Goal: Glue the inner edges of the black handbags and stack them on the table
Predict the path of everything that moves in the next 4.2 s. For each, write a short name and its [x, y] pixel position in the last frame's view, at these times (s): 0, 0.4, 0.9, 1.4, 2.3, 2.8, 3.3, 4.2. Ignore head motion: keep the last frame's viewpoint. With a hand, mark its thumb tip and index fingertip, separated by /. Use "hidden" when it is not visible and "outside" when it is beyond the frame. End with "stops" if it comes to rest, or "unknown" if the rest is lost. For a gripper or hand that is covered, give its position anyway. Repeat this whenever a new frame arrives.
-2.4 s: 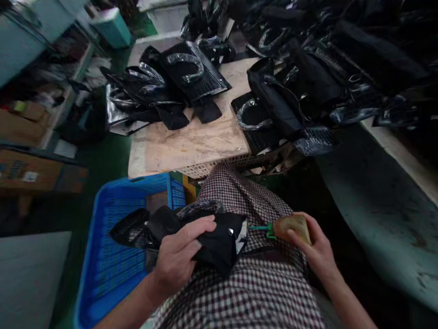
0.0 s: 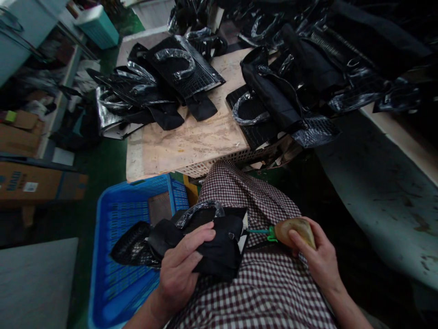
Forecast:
yellow glue bottle with green nozzle: [294, 232] [295, 236] [295, 241] [293, 236] [364, 248] [363, 233] [313, 206] [277, 177]
black handbag with wrapped handles: [184, 240] [184, 242] [184, 242] [184, 242] [164, 206] [196, 225] [228, 238] [209, 216]
left hand: [198, 252]/[214, 246] [198, 252]/[214, 253] [199, 252]/[216, 249] [200, 251]/[216, 247] [125, 190]/[134, 191] [153, 227]/[155, 221] [189, 217]/[187, 209] [249, 239]/[282, 253]
right hand: [292, 231]/[298, 221] [293, 233]/[295, 224] [294, 240]/[294, 229] [292, 236]/[298, 223] [385, 253]/[332, 223] [395, 236]/[338, 215] [338, 201]/[291, 190] [295, 167]/[267, 179]

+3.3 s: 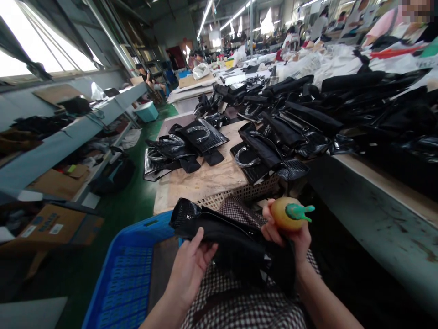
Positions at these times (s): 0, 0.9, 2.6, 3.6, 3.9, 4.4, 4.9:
yellow glue bottle with green nozzle: [287, 214] [265, 198] hidden [291, 226] [293, 227] [293, 233] [287, 221]
black handbag with wrapped handles: [233, 245] [219, 229] [212, 242] stops
left hand: [204, 234]/[203, 228] [251, 251]/[274, 257] [225, 204]/[234, 203] stops
right hand: [301, 209]/[272, 204] [275, 190]/[260, 201] unknown

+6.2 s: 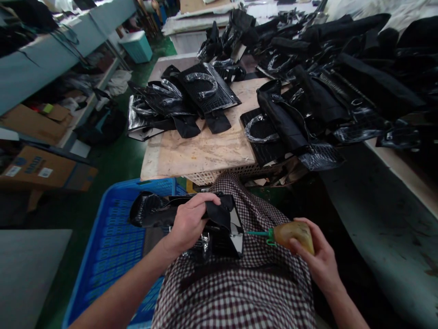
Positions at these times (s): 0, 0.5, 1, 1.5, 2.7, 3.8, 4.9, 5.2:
yellow glue bottle with green nozzle: [293, 236] [280, 235] [280, 240] [281, 242] [283, 248] [280, 244] [279, 253] [280, 256]
black handbag with wrapped handles: [192, 222] [189, 228] [187, 230] [184, 235] [175, 251] [174, 253] [168, 270] [167, 270]
left hand: [209, 210]/[219, 211] [207, 216]/[218, 215] [204, 223]/[217, 221] [198, 236]/[212, 231] [189, 270]/[203, 263] [188, 270]/[206, 266] [187, 295]/[186, 296] [188, 299]/[185, 299]
right hand: [292, 239]/[297, 222] [278, 242]/[283, 222] [278, 245]/[282, 225] [278, 244]/[282, 229] [281, 252]/[286, 234] [277, 250]/[284, 231] [277, 253]/[283, 239] [277, 253]/[284, 241]

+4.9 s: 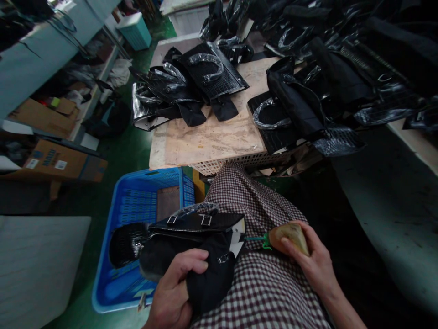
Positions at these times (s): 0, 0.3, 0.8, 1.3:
right hand: [286, 238]/[292, 225] [286, 238]/[293, 227] [283, 240]/[282, 230] [284, 235]/[287, 227]

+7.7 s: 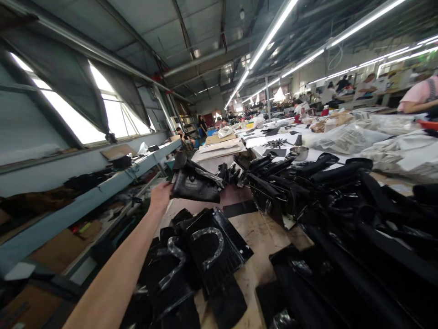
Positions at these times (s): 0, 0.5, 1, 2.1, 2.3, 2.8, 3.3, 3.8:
black handbag with wrapped handles: [196, 181] outside hidden hidden hidden hidden hidden hidden

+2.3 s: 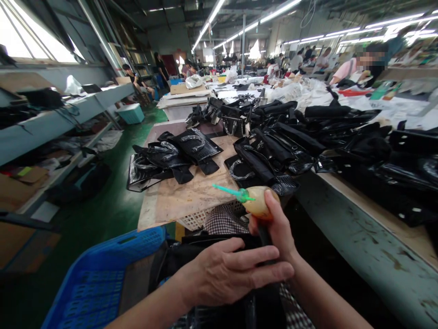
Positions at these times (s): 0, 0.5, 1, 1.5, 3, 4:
yellow glue bottle with green nozzle: [260, 202] [311, 218] [299, 234] [291, 246] [303, 278] [292, 254]
black handbag with wrapped handles: [222, 283] [211, 278] [214, 288] [212, 290] stops
left hand: [251, 273]/[274, 275] [200, 232]/[207, 228] [224, 238]/[231, 237] [221, 239]/[230, 239] [223, 240]/[231, 240] [225, 241]/[232, 241]
right hand: [268, 192]/[254, 214] [313, 213]/[301, 208] unknown

